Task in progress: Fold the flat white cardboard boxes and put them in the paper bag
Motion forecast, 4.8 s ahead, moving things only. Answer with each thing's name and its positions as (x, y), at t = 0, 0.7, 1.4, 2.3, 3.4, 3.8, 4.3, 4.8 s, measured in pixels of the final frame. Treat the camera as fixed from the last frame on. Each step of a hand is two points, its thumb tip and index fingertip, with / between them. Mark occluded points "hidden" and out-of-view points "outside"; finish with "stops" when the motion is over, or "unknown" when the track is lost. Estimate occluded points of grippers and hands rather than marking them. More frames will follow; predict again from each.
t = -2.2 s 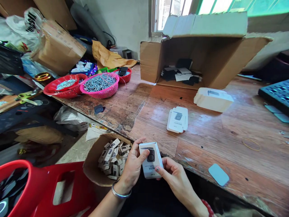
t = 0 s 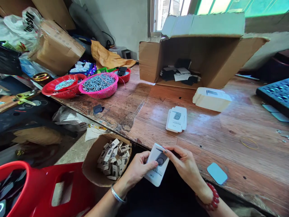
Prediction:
white printed cardboard box: (177, 119) (176, 123) (165, 146) (161, 158) (155, 166) (156, 165) (155, 172) (159, 181)
left hand: (160, 163)/(160, 160) (150, 140)/(151, 144) (155, 134)/(172, 141) (160, 152)/(159, 150) (161, 154)/(152, 149) (159, 154)/(153, 153) (160, 160)/(152, 148) (163, 173)/(157, 155)
right hand: (163, 151)/(160, 151) (177, 132)/(174, 135) (167, 148)/(164, 141) (166, 149)/(164, 155) (163, 152)/(163, 155) (163, 150)/(161, 138) (161, 157)/(161, 160) (163, 160)/(157, 160)

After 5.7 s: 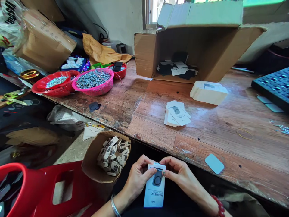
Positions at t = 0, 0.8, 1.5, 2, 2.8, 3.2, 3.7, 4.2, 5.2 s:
white printed cardboard box: (155, 185) (107, 157) hidden hidden hidden hidden hidden hidden hidden
white printed cardboard box: (178, 113) (178, 112) (152, 138) (157, 155) (162, 166) (157, 157) (157, 152) (160, 165) (155, 186)
left hand: (157, 169)/(152, 167) (109, 145)/(109, 147) (134, 130)/(153, 132) (155, 140)/(168, 152) (166, 161)/(172, 159) (156, 149)/(159, 153) (157, 150)/(145, 137) (159, 159)/(153, 145) (152, 176)/(148, 177)
right hand: (160, 171)/(160, 168) (182, 118)/(185, 111) (157, 145)/(160, 149) (165, 147)/(164, 140) (171, 156)/(170, 158) (167, 145)/(167, 137) (163, 146)/(162, 148) (166, 150)/(164, 153) (160, 168)/(160, 179)

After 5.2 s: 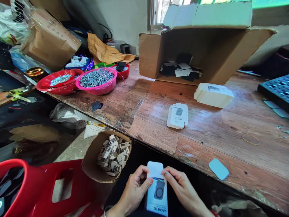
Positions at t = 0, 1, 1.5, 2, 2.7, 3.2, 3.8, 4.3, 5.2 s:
white printed cardboard box: (157, 189) (160, 190) (160, 193) (158, 196) (129, 160) hidden hidden hidden hidden
white printed cardboard box: (178, 115) (178, 115) (178, 115) (178, 115) (178, 115) (178, 116) (184, 110) (157, 142) (188, 107)
white printed cardboard box: hidden hidden hidden hidden hidden hidden hidden (155, 160) (154, 148)
left hand: (153, 179)/(149, 180) (159, 183)/(154, 166) (159, 182)/(156, 169) (156, 183)/(157, 183) (124, 149)/(123, 147) (129, 142)/(131, 145) (157, 141)/(167, 147) (146, 133)/(166, 142) (149, 154)/(160, 145)
right hand: (162, 171)/(161, 182) (161, 170)/(158, 174) (163, 174)/(159, 181) (162, 182)/(162, 184) (167, 147)/(163, 137) (178, 127)/(175, 129) (187, 119)/(182, 120) (169, 161)/(163, 160) (194, 121)/(190, 122)

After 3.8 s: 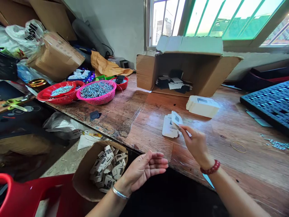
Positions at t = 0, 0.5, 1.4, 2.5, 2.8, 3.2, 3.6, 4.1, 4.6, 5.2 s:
white printed cardboard box: (177, 120) (153, 151) (181, 117) (174, 126) stops
white printed cardboard box: hidden (151, 170) (149, 157) (146, 174) (146, 181) (145, 187) (147, 191) (147, 196) (149, 200) (149, 203)
left hand: (152, 149)/(163, 156) (142, 142)/(161, 150) (145, 162)/(155, 154) (145, 173)/(150, 174) (146, 177)/(146, 177) (146, 183)/(136, 170) (146, 191)/(144, 179) (146, 189)/(140, 172) (149, 195)/(145, 177) (150, 194)/(149, 185)
right hand: (181, 129)/(176, 130) (164, 170)/(158, 169) (186, 130)/(182, 131) (154, 169)/(154, 157) (149, 176)/(150, 186) (152, 177)/(152, 172) (152, 177)/(151, 184) (151, 178)/(148, 174) (149, 181)/(148, 185) (152, 186)/(146, 189)

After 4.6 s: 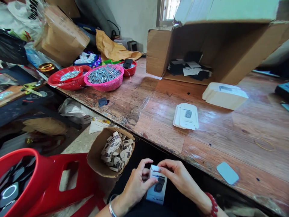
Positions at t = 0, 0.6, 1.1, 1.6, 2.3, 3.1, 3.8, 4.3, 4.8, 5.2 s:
white printed cardboard box: (187, 116) (187, 116) (187, 116) (187, 116) (188, 117) (153, 166) (150, 169) (155, 177) (155, 181) (156, 187)
white printed cardboard box: (157, 184) (157, 187) (155, 189) (154, 190) (116, 140) hidden hidden hidden hidden hidden
left hand: (157, 180)/(153, 164) (158, 180)/(157, 171) (155, 180)/(155, 175) (156, 181)/(157, 179) (121, 140)/(116, 137) (149, 149)/(164, 161) (148, 158)/(153, 164) (153, 168)/(148, 158) (152, 177)/(151, 166) (154, 178)/(152, 179)
right hand: (158, 168)/(156, 172) (161, 174)/(155, 175) (159, 176)/(158, 176) (157, 178)/(155, 181) (195, 120)/(201, 117) (160, 159)/(157, 151) (155, 164)/(154, 160) (160, 165)/(160, 158) (163, 172)/(160, 168) (163, 172)/(162, 176)

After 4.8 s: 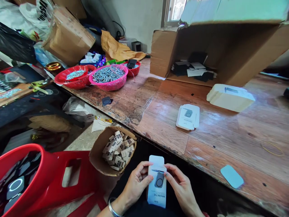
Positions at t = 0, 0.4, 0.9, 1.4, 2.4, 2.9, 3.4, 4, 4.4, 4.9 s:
white printed cardboard box: (157, 181) (159, 187) (159, 190) (160, 189) (155, 186) hidden hidden hidden hidden hidden
white printed cardboard box: (188, 116) (188, 116) (188, 116) (188, 116) (188, 116) (188, 116) (156, 151) (155, 178) (158, 183) (157, 176)
left hand: (154, 177)/(153, 167) (157, 178)/(154, 179) (159, 178)/(156, 170) (160, 182)/(157, 169) (150, 168)/(147, 170) (128, 147)/(126, 146) (143, 133)/(164, 141) (157, 163)/(169, 175) (159, 170)/(164, 174) (158, 169)/(150, 156)
right hand: (165, 172)/(163, 168) (166, 173)/(164, 176) (162, 175)/(162, 179) (161, 171)/(160, 173) (161, 174)/(156, 170) (186, 126)/(184, 127) (172, 172)/(161, 167) (160, 166)/(165, 173) (161, 168)/(167, 157) (162, 172)/(160, 174)

